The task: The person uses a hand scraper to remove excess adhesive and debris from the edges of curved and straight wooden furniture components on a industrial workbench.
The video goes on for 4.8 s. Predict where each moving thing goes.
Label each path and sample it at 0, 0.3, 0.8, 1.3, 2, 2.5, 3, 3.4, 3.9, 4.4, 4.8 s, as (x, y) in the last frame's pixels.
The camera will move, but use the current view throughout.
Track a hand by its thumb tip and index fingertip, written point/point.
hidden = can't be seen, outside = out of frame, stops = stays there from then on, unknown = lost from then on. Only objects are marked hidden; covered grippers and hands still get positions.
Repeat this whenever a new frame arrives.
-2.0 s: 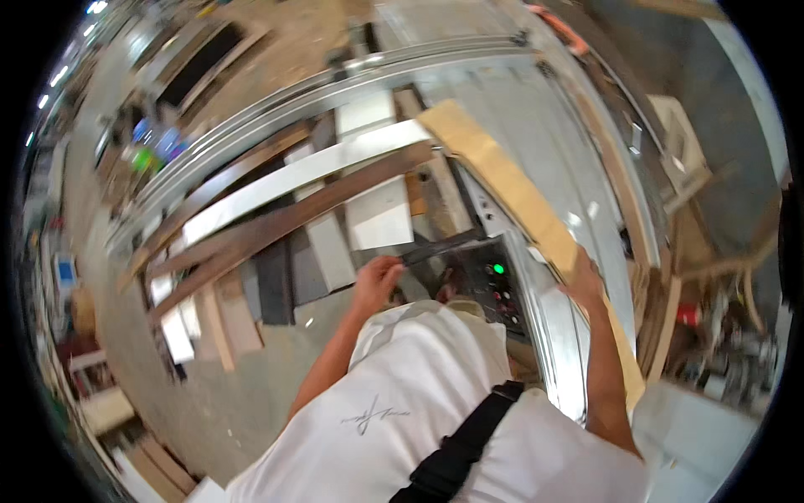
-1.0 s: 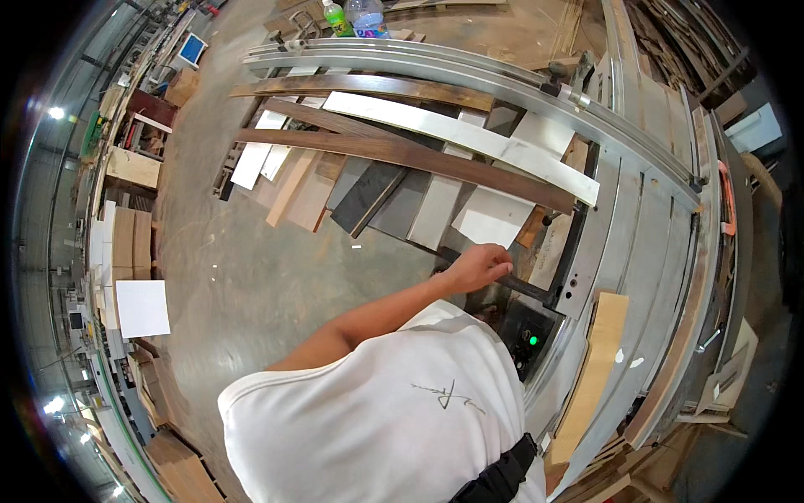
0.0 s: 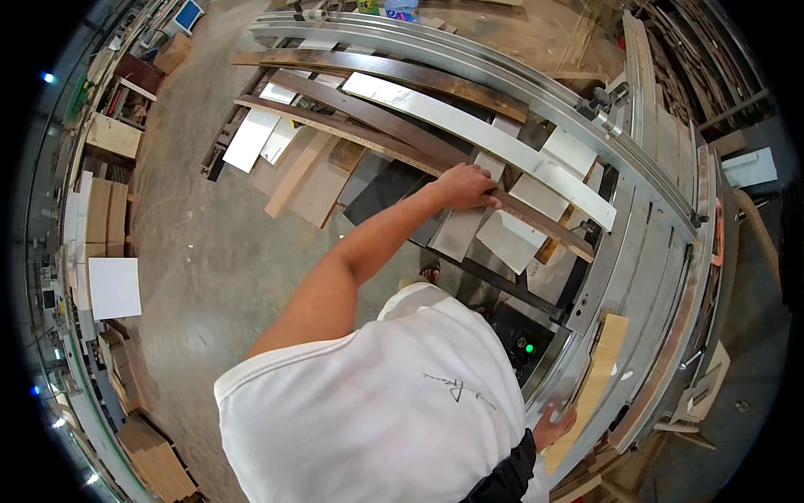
dark brown laminated strip: (396, 150) (395, 145) (447, 160) (437, 174) (487, 290) (562, 366) (582, 370) stops
left hand: (498, 208)/(491, 190) (505, 203)/(484, 195) (505, 199)/(480, 193) (479, 187)/(472, 181) (518, 323)/(493, 307) (534, 395)/(528, 372) (547, 396)/(549, 372) stops
right hand: (554, 405)/(571, 406) (552, 407)/(566, 407) (544, 407)/(561, 404) (520, 395)/(537, 398) (533, 446)/(531, 452) (524, 451)/(522, 447) (521, 455)/(523, 456) stops

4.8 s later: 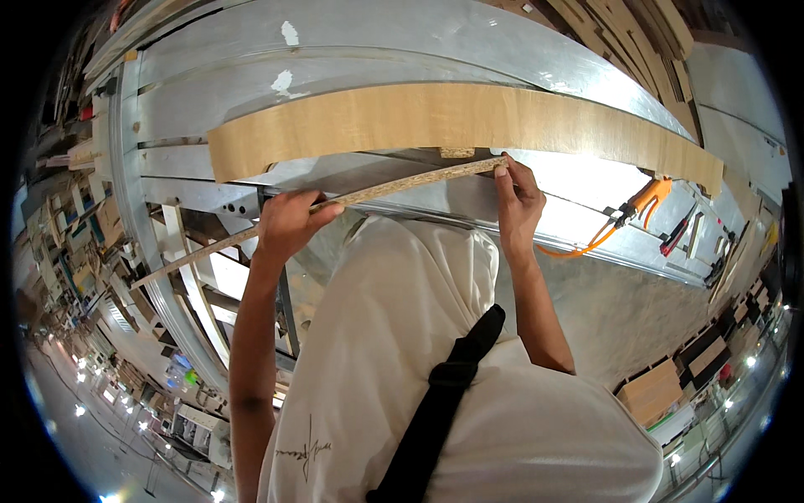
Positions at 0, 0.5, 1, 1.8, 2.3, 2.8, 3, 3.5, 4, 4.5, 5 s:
dark brown laminated strip: (256, 231) (282, 199) (295, 271) (306, 312) (307, 318) (314, 306) (314, 306) (300, 310) (263, 300) (268, 301) (267, 292)
light tan wooden strip: (284, 390) (284, 390) (284, 390) (284, 390) (284, 390) (284, 390) (284, 390) (284, 390) (285, 385) (298, 378) (306, 388)
left hand: (341, 209)/(319, 203) (359, 214)/(332, 218) (329, 279)/(322, 282) (268, 327)/(273, 323) (273, 335)/(258, 329) (262, 357)/(258, 368) (259, 358)/(258, 364) (311, 386)/(315, 394) (315, 384)/(320, 388) (339, 384)/(339, 380) (348, 392)/(357, 404)
right hand: (502, 170)/(505, 158) (518, 164)/(514, 156) (457, 156)/(462, 151) (270, 212)/(286, 208) (269, 215)/(268, 198) (275, 215)/(277, 193) (273, 218)/(274, 197) (258, 215)/(261, 195) (187, 222)/(192, 207) (206, 227)/(208, 211) (211, 219)/(212, 208)

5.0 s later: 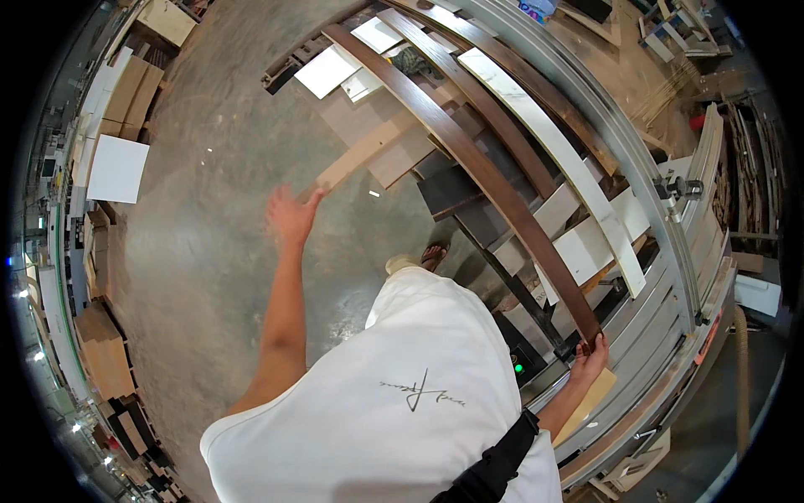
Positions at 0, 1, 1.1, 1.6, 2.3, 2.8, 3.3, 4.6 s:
dark brown laminated strip: (484, 174) (517, 111) (517, 108) (500, 108) stops
light tan wooden strip: (367, 148) (323, 207) (322, 208) (320, 233) (485, 268) (565, 272) (618, 305) (659, 348)
left hand: (318, 193)/(287, 185) (275, 274)/(270, 269) (272, 277)/(269, 274) (274, 290)/(294, 307) (335, 328)/(326, 319) (340, 290)/(334, 277) (398, 231)/(394, 206) (617, 294)/(613, 285)
right hand: (601, 335)/(602, 329) (676, 252)/(668, 247) (677, 248)/(670, 244) (629, 223)/(629, 214) (563, 206)/(572, 186) (610, 240)/(631, 224) (638, 312)/(649, 308) (644, 338)/(643, 360)

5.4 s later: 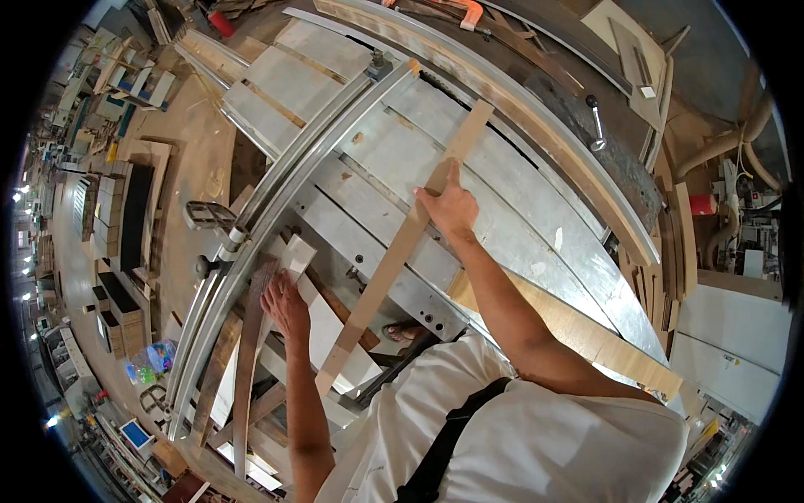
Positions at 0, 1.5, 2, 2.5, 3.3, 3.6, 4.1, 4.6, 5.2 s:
light tan wooden strip: (408, 235) (395, 218) (382, 215) (373, 210) (374, 213) (373, 222) (367, 232) (352, 251) (352, 251)
metal sliding saw table with crosscut fence: (490, 245) (490, 245) (490, 245) (481, 230) (478, 239) stops
left hand: (298, 286)/(287, 271) (356, 286)/(331, 264) (301, 181)/(276, 161) (306, 173)/(278, 155) (312, 171)/(280, 154) (315, 199)/(288, 182) (398, 392)/(388, 385) (405, 444)/(406, 443) (393, 458)/(397, 458)
right hand: (421, 194)/(461, 165) (417, 180)/(455, 157) (404, 166)/(426, 168) (400, 166)/(435, 149) (404, 164)/(430, 157) (406, 166)/(437, 146) (418, 169)/(449, 145) (474, 354)/(473, 356) (508, 311)/(505, 301)

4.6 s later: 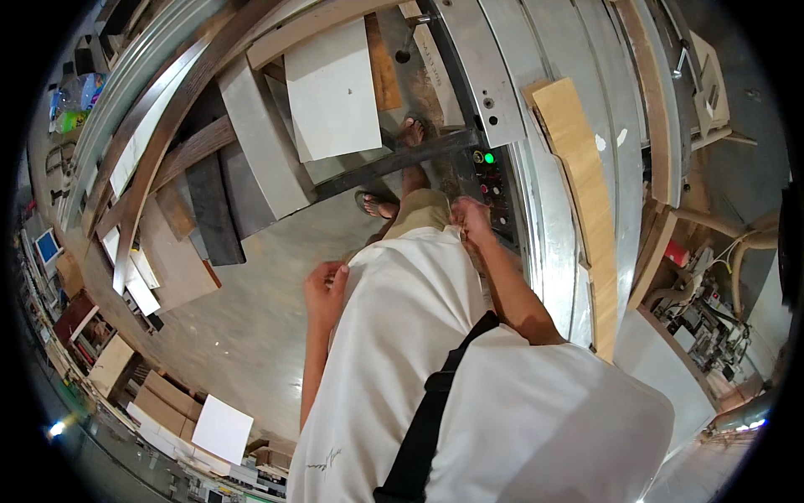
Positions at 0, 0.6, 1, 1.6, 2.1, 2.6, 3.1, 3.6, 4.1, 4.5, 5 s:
dark brown laminated strip: (170, 126) (170, 126) (170, 126) (177, 105) (174, 103) (254, 127) stops
light tan wooden strip: (377, 4) (377, 4) (377, 4) outside (470, 5) (534, 45) (543, 39) (480, 25) outside outside outside
white marble-pattern strip: (157, 119) (157, 119) (157, 119) (157, 119) (270, 32) (326, 15) stops
left hand: (343, 268)/(341, 269) (303, 299)/(307, 300) (288, 164)/(273, 149) (267, 44)/(240, 18) (266, 49)/(247, 27) outside outside outside stops
right hand: (462, 197)/(458, 199) (502, 183)/(501, 173) (450, 180)/(444, 174) (475, 2)/outside (497, 12)/outside (563, 50)/(554, 20) (574, 37)/(561, 9) (507, 25)/outside outside outside outside

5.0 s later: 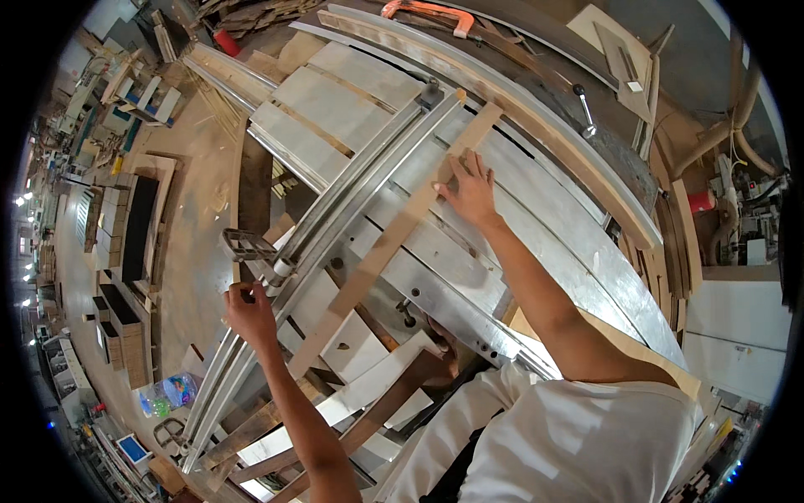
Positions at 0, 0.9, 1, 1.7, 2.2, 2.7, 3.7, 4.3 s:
light tan wooden strip: (400, 230) (378, 218) (377, 214) (386, 201) (384, 203) (383, 204) (381, 206) (377, 211)
metal sliding saw table with crosscut fence: (521, 267) (526, 265) (525, 263) (521, 254) (521, 253) (517, 253) stops
left hand: (256, 283)/(251, 290) (380, 249)/(337, 212) (378, 249)/(334, 213) (367, 241)/(326, 215) stops
right hand: (440, 189)/(454, 157) (421, 175)/(441, 147) (419, 175)/(438, 147) (416, 178)/(434, 150) (428, 164)/(448, 140) stops

